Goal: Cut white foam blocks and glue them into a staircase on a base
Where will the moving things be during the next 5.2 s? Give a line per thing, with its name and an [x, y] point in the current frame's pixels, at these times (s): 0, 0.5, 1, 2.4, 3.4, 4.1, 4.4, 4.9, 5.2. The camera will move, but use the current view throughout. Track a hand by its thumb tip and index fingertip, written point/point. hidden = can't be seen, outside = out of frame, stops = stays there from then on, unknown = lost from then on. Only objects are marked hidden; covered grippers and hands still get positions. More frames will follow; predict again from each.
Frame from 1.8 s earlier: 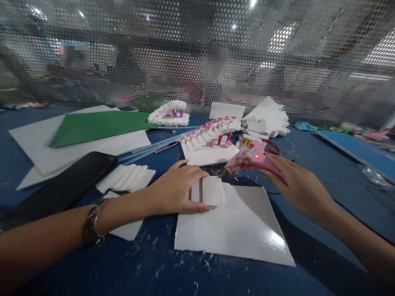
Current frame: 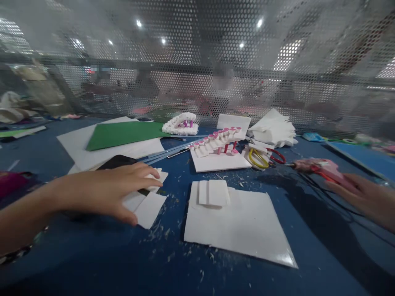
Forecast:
pink hot glue gun: [324, 171] [319, 177] [311, 185] [317, 190] stops
white foam block: [150, 210] [153, 195] [197, 209] [238, 184] [230, 193] stops
left hand: [136, 212]/[162, 182] [146, 200]/[161, 194] [187, 213]/[210, 197] [218, 213]/[219, 171] [215, 209]/[214, 185] [215, 209]/[215, 186] [217, 210]/[218, 187] stops

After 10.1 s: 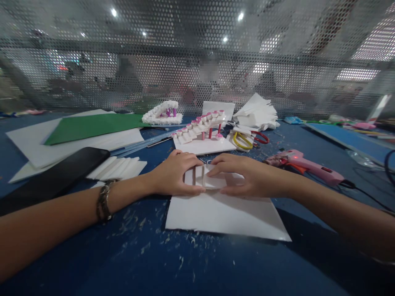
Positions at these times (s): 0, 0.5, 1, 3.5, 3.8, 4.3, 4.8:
pink hot glue gun: [302, 164] [302, 164] [302, 164] [302, 164] [297, 165] [306, 124] [258, 148]
white foam block: hidden hidden hidden [144, 164] [178, 252] [172, 242] [171, 243]
left hand: [204, 192]/[203, 170] [204, 191]/[204, 169] [204, 190]/[203, 168] [159, 174]/[166, 138] [197, 284]/[209, 224] [183, 266]/[198, 232] [175, 263]/[198, 228]
right hand: [220, 192]/[208, 179] [222, 190]/[209, 180] [222, 194]/[209, 179] [318, 166]/[317, 183] [290, 168]/[315, 182] [304, 134]/[316, 142] [260, 164]/[260, 152]

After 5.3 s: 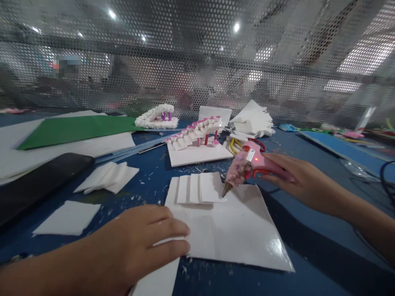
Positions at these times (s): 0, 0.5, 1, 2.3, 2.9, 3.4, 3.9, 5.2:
pink hot glue gun: [254, 162] [253, 161] [253, 156] [255, 154] [259, 156] [259, 161] [265, 160] [309, 174]
right hand: [261, 174]/[258, 167] [262, 173]/[260, 169] [260, 166]/[256, 158] [260, 166]/[265, 167] [268, 169]/[269, 171] [269, 173]/[267, 176] [271, 175]/[266, 165] [251, 277]/[223, 193]

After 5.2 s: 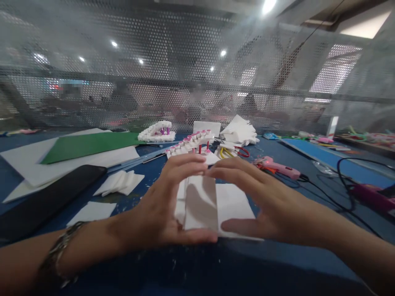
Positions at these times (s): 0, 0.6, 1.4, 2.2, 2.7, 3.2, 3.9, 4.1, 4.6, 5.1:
white foam block: [201, 203] [224, 161] [215, 182] [214, 183] [215, 185] stops
left hand: [216, 238]/[211, 170] [220, 191]/[213, 147] [206, 202]/[203, 177] [204, 202]/[202, 177] [205, 203]/[203, 178] [205, 201]/[203, 178] stops
right hand: [223, 224]/[205, 176] [224, 178]/[218, 159] [221, 195]/[213, 188] [219, 195]/[212, 189] [220, 197]/[213, 191] [220, 197]/[213, 193] [221, 198]/[213, 193] stops

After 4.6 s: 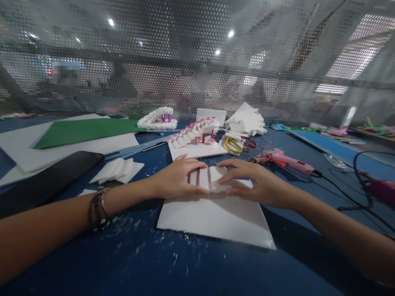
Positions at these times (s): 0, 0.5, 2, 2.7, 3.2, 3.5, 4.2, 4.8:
white base board with foam steps: [212, 212] [212, 212] [212, 212] [212, 212] [212, 212] [212, 212] [212, 212] [193, 187]
white foam block: [208, 181] [208, 181] [208, 181] [208, 181] [208, 181] [208, 181] [205, 182] [189, 164]
white foam block: [220, 178] [220, 179] [221, 179] [221, 180] [221, 180] [221, 180] [220, 180] [201, 161]
left hand: [209, 194]/[208, 170] [209, 195]/[209, 170] [209, 197]/[209, 171] [210, 197]/[209, 172] [209, 198]/[209, 171] [211, 196]/[209, 170] [209, 194]/[208, 171] [191, 172]/[189, 158]
right hand: [226, 192]/[217, 187] [226, 193]/[217, 187] [226, 194]/[218, 188] [227, 194]/[217, 188] [227, 195]/[216, 188] [227, 195]/[216, 187] [227, 192]/[214, 177] [285, 154]/[286, 153]

